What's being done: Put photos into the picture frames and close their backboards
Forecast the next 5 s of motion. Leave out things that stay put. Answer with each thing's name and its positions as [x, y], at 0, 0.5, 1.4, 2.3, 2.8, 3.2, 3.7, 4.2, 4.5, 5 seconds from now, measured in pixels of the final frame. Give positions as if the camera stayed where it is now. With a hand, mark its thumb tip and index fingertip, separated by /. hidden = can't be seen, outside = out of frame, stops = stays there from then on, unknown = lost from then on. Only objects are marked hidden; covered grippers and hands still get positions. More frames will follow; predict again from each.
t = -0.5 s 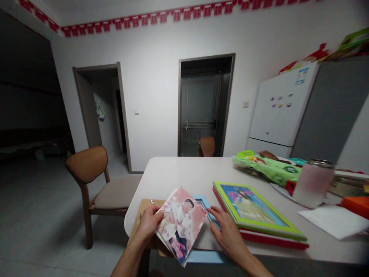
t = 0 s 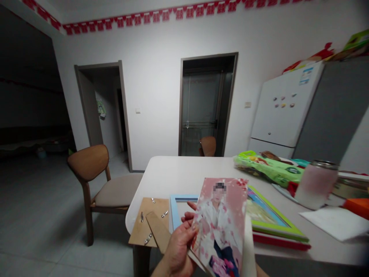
light blue picture frame: [183, 212] [183, 212] [183, 212] [183, 212] [183, 212] [183, 212] [183, 212] [192, 224] [190, 222] [191, 221]
brown backboard with stand: [151, 222] [151, 222] [151, 222] [151, 222] [151, 222] [150, 220] [154, 211] [192, 222] [190, 219] [190, 218]
bunch of photos with beige insert: [221, 228] [196, 211] [199, 221] [195, 221] [193, 222] [193, 219] [193, 219] hidden hidden hidden
left hand: [201, 226]/[200, 221] [196, 237]/[196, 228] [191, 262]/[184, 237] [192, 265]/[191, 237] [194, 266]/[195, 249] [150, 252]/[153, 225] [147, 233]/[147, 217] [187, 246]/[189, 241] [189, 246]/[186, 237] [193, 261]/[191, 235]

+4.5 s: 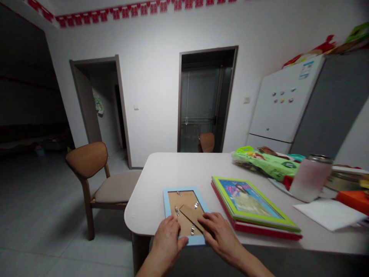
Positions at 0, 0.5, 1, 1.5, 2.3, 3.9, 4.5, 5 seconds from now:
light blue picture frame: [187, 215] [187, 214] [187, 214] [188, 213] [187, 215] [195, 228] [212, 186] [250, 192]
brown backboard with stand: [186, 213] [187, 212] [187, 212] [187, 212] [187, 212] [194, 225] hidden hidden
left hand: [185, 238]/[183, 230] [190, 252]/[188, 228] [188, 246]/[186, 223] [186, 247]/[185, 222] [188, 253]/[184, 237] [201, 274]/[202, 246] [222, 209]/[210, 196] [240, 210]/[232, 196]
right hand: [206, 231]/[197, 220] [199, 209]/[196, 205] [199, 220]/[195, 213] [195, 238]/[186, 233] [180, 221]/[173, 222] [192, 193]/[193, 197] [215, 208]/[203, 199] [267, 192]/[261, 185]

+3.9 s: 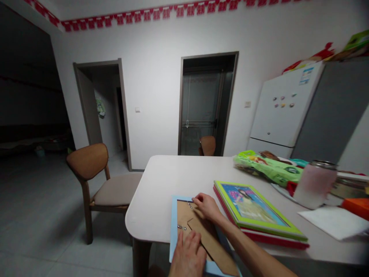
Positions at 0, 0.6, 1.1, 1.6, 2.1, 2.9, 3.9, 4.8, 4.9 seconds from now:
light blue picture frame: [199, 235] [214, 191] [253, 198] [239, 198] [189, 177] [194, 176] [189, 175] [217, 237] [216, 243]
brown backboard with stand: [198, 232] hidden hidden hidden hidden hidden hidden [219, 238] [216, 244]
bunch of photos with beige insert: hidden hidden [253, 197] [239, 196] [189, 176] [194, 174] [188, 174] hidden hidden
stack of green and red frames: [255, 211] [255, 211] [255, 211] [248, 225] [192, 193] [190, 182] stops
left hand: outside/[206, 254] [229, 216]/[215, 203] [244, 217]/[235, 202] [225, 223]/[222, 205] [178, 187]/[177, 185] [213, 183]/[192, 157] [175, 176]/[185, 192] outside/[232, 247] outside/[233, 259]
right hand: [194, 198]/[195, 202] [219, 215]/[207, 204] [272, 198]/[265, 191] [261, 207]/[256, 213] [204, 182]/[204, 181] [210, 179]/[215, 154] [186, 182]/[188, 184] [234, 222]/[221, 210] [231, 227]/[218, 216]

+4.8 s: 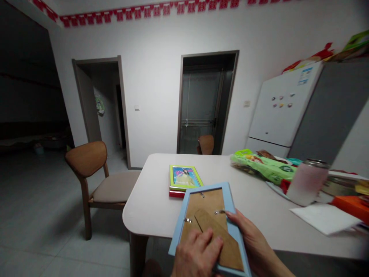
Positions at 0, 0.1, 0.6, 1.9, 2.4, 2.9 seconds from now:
light blue picture frame: [209, 229] [207, 235] [197, 229] [192, 226] stops
brown backboard with stand: [209, 229] [207, 235] [197, 226] [192, 223] stops
left hand: [224, 273]/[222, 239] outside/[223, 250] [218, 270]/[219, 251] [175, 225]/[173, 207] stops
right hand: [225, 215]/[214, 205] [223, 220]/[211, 211] [214, 221]/[210, 212] [188, 202]/[185, 200] [179, 219]/[179, 216] [200, 238]/[192, 232]

